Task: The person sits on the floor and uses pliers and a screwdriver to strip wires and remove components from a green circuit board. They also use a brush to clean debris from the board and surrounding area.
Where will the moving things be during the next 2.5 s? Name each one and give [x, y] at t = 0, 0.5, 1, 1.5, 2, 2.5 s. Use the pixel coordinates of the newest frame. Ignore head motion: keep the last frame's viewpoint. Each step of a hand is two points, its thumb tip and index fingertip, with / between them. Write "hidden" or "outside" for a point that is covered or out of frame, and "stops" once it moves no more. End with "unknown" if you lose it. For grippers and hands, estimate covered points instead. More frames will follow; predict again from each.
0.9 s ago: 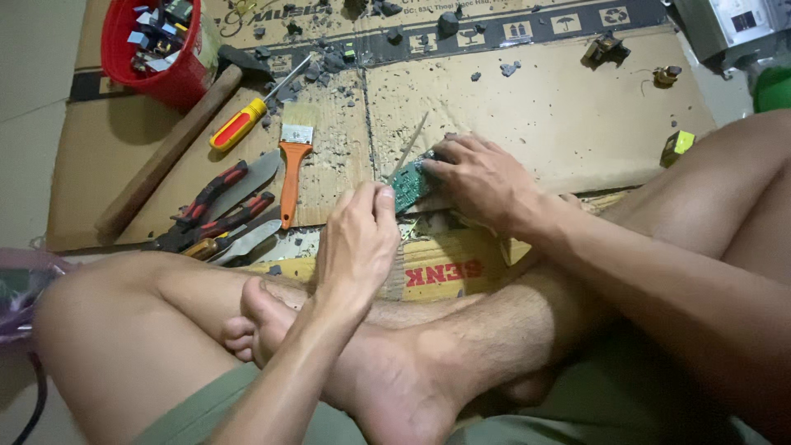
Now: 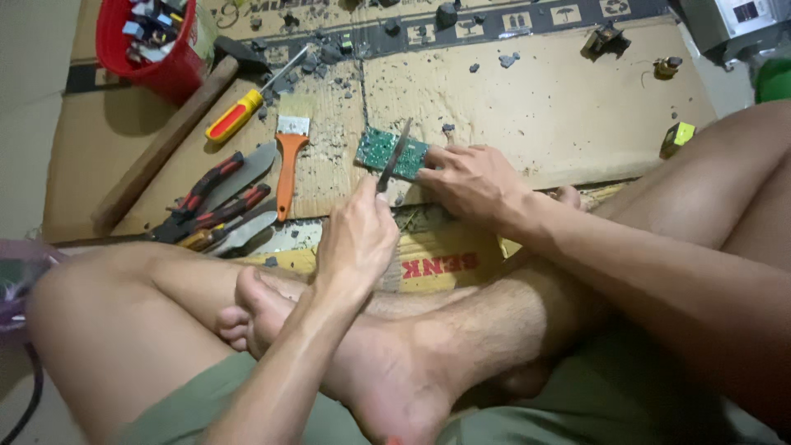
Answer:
yellow-handled knife: [384, 182] [389, 184] [388, 192] [358, 179] [281, 177] [292, 194]
left hand: [374, 206]/[389, 196] [390, 195]/[392, 209] [383, 200]/[385, 209] [359, 199]/[364, 212] [236, 188]/[245, 182] [193, 232]/[189, 229]
right hand: [430, 184]/[429, 182] [478, 135]/[482, 122] [429, 175]/[434, 169] [434, 143]/[437, 149] [446, 155]/[465, 150] [439, 203]/[453, 156]

